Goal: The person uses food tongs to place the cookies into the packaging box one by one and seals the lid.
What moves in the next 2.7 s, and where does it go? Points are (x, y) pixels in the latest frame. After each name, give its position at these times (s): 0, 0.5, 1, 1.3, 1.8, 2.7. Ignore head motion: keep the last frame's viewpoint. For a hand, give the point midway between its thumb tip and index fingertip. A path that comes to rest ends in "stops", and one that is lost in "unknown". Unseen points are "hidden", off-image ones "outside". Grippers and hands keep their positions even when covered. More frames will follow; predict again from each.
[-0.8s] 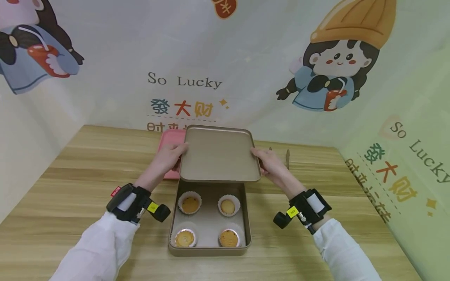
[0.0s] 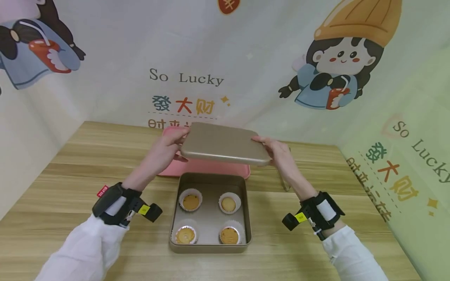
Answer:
square gold metal lid: (225, 144) (219, 151) (217, 181) (216, 192) (213, 205) (211, 207)
left hand: (185, 136) (185, 145) (182, 175) (181, 188) (178, 199) (177, 202)
right hand: (250, 140) (241, 145) (236, 170) (234, 181) (231, 193) (229, 194)

